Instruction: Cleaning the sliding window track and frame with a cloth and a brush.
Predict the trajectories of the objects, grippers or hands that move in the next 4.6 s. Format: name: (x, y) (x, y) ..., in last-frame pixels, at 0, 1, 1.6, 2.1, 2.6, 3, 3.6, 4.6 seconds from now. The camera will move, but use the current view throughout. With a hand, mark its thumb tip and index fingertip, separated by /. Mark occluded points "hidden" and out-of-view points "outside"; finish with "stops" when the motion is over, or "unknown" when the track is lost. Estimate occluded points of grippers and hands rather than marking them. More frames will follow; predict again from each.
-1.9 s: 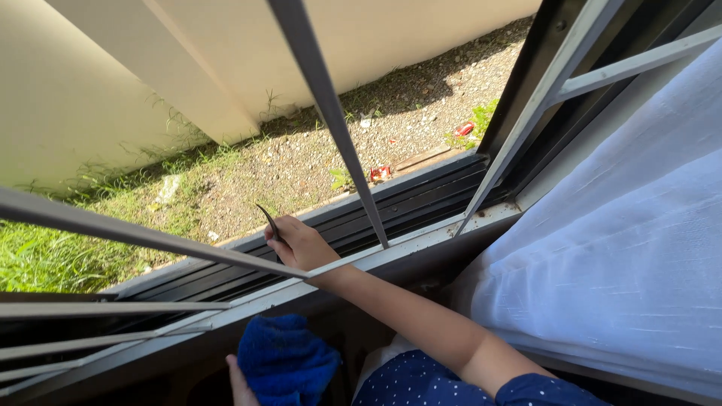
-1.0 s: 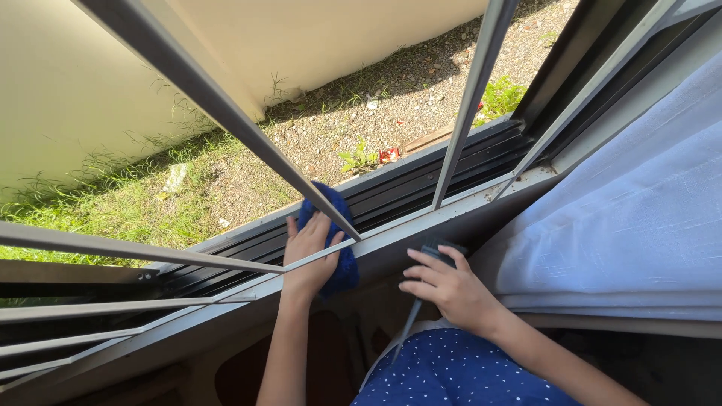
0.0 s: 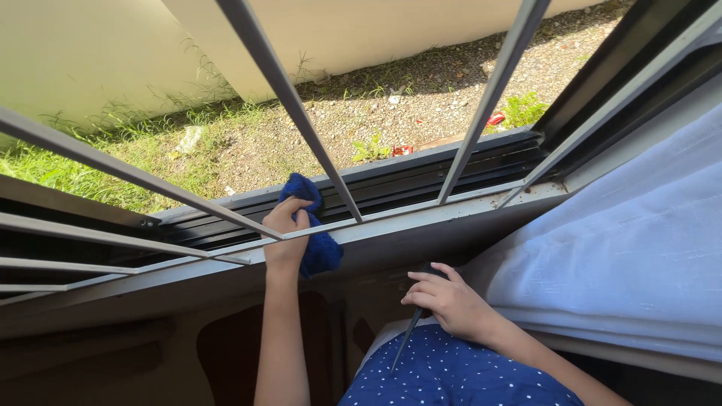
blue cloth: (310, 223) (264, 217) (346, 283) (172, 253) (197, 252) (202, 254) (347, 207) (246, 230)
small dark brush with pointed handle: (420, 309) (420, 300) (416, 293) (353, 310) (350, 288) (355, 293) (379, 315) (275, 205)
left hand: (304, 210)/(318, 205) (266, 210)/(256, 197) (326, 271)/(338, 263) (190, 235)/(196, 219) (200, 234)/(212, 239) (223, 235)/(235, 241) (362, 207)/(382, 208) (216, 215)/(240, 190)
right hand: (435, 299)/(407, 303) (435, 290)/(403, 296) (427, 286)/(407, 295) (365, 302)/(346, 312) (364, 295)/(351, 292) (369, 298)/(354, 296) (391, 325)/(378, 314) (285, 226)/(291, 216)

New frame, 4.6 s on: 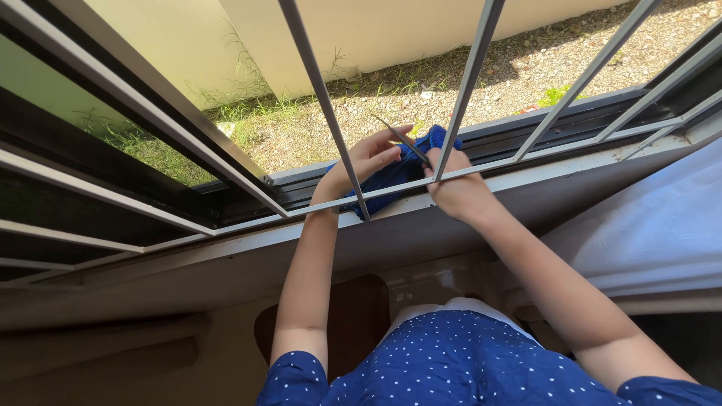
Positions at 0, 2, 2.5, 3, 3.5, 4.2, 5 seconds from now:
blue cloth: (400, 171) (477, 138) (334, 183) (534, 137) (399, 273) (296, 397) outside
small dark brush with pointed handle: (417, 151) (494, 395) (331, 341) (353, 286) (315, 334) outside outside
black-framed sliding glass panel: (102, 107) (102, 107) (102, 107) (102, 107) (102, 107) (169, 155) (154, 132)
left hand: (398, 144)/(410, 125) (515, 359)/(487, 358) (322, 358)/(332, 358) (351, 295)/(362, 284) (445, 302)/(402, 247) (291, 384)/(268, 359) outside/(247, 400)
right hand: (430, 171)/(431, 163) (451, 146)/(463, 141) (310, 216)/(326, 196) (525, 160)/(524, 145) (418, 298)/(423, 279) (244, 185)/(241, 162) (238, 182)/(256, 170)

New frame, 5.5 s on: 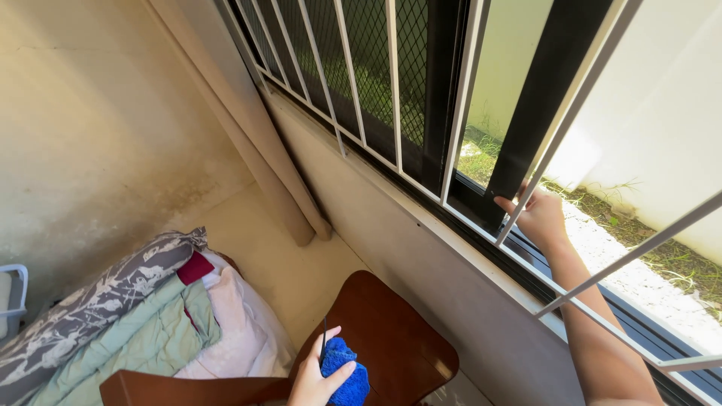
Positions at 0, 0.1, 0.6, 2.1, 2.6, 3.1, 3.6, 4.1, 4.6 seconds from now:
blue cloth: (344, 373) (347, 379) (404, 390) (430, 294) (417, 277) (421, 266) (436, 296) (393, 279) (390, 302)
small dark brush with pointed handle: (323, 350) (325, 350) (390, 357) (421, 259) (396, 235) (399, 234) (386, 250) (373, 265) (361, 280)
black-framed sliding glass panel: (502, 85) (507, 95) (578, 168) outside (574, 194) stops
sliding mesh window screen: (367, 73) (367, 73) (367, 73) (367, 73) (367, 73) (367, 73) (367, 73) (367, 73) (356, 113)
left hand: (353, 363)/(340, 328) (356, 369)/(343, 333) (418, 383)/(408, 342) (441, 295)/(439, 252) (424, 258)/(409, 228) (429, 250)/(419, 230) (427, 261)/(431, 263) (389, 255)/(384, 251) (390, 278)/(384, 269)
right hand: (496, 202)/(519, 209) (504, 207)/(514, 201) (611, 279)/(623, 281) outside unknown

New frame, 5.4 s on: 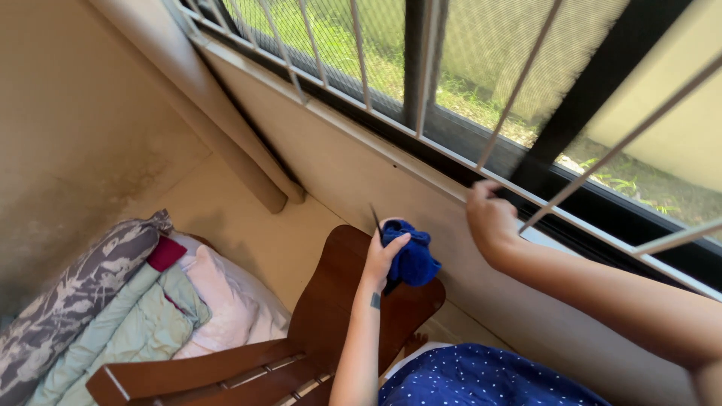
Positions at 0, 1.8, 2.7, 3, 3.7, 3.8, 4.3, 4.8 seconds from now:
blue cloth: (410, 255) (428, 205) (428, 179) (431, 280) outside outside (351, 399) (332, 268)
small dark brush with pointed handle: (379, 230) hidden (398, 145) (399, 256) hidden hidden hidden (296, 262)
sliding mesh window screen: (513, 79) (698, 152) (584, 111) (543, 129) stops
left hand: (414, 234)/(404, 221) (428, 178)/(407, 151) (417, 152)/(402, 125) (426, 267)/(407, 236) outside outside (346, 390)/(317, 362) (328, 256)/(289, 238)
right hand: (495, 208)/(490, 197) outside (581, 358)/(585, 334) (557, 366)/(547, 338) outside outside (394, 347)/(374, 307) (499, 136)/(509, 114)

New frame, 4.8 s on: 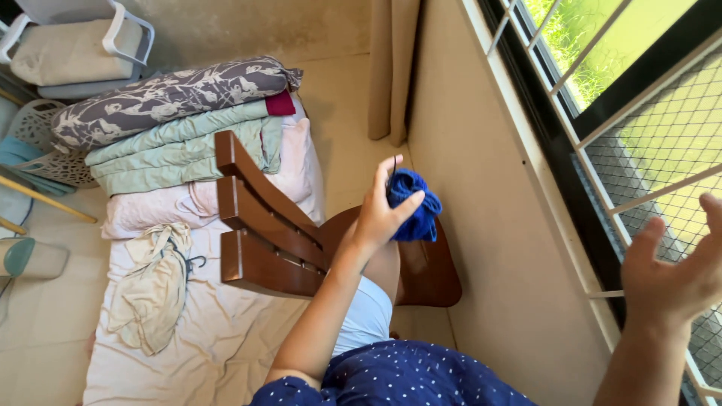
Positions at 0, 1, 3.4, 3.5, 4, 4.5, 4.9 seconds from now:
blue cloth: (413, 206) outside outside outside outside outside outside
small dark brush with pointed handle: (391, 180) hidden outside outside outside outside outside
black-framed sliding glass panel: (598, 45) (598, 45) outside outside outside outside outside
left hand: (419, 194)/(399, 159) outside outside outside outside outside outside
right hand: (667, 213)/(705, 198) outside outside outside outside outside outside

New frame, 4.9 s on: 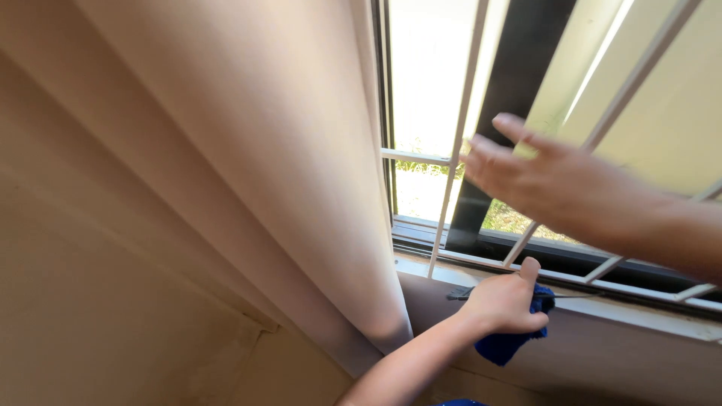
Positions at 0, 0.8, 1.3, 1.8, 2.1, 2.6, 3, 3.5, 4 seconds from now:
blue cloth: (516, 327) (514, 334) (512, 332) (555, 351) (642, 382) (628, 361) (635, 361) (629, 358) (625, 353)
small dark brush with pointed handle: (513, 297) (486, 300) (511, 303) (534, 341) (618, 347) (617, 336) (622, 331) (616, 332) (612, 325)
black-framed sliding glass panel: (637, 113) outside outside outside outside outside outside outside outside
left hand: (541, 318)/(527, 283) (540, 326)/(534, 288) (529, 327)/(534, 279) (549, 358)/(562, 290) (633, 367)/(616, 279) (634, 357)/(632, 286) (636, 352)/(627, 290) (628, 344)/(620, 297) (628, 340)/(609, 300)
right hand: (541, 183)/(471, 169) (553, 269)/(550, 271) (616, 240)/(623, 243) (703, 326)/(638, 303) (669, 261)/(671, 253) outside/(715, 343) outside outside outside

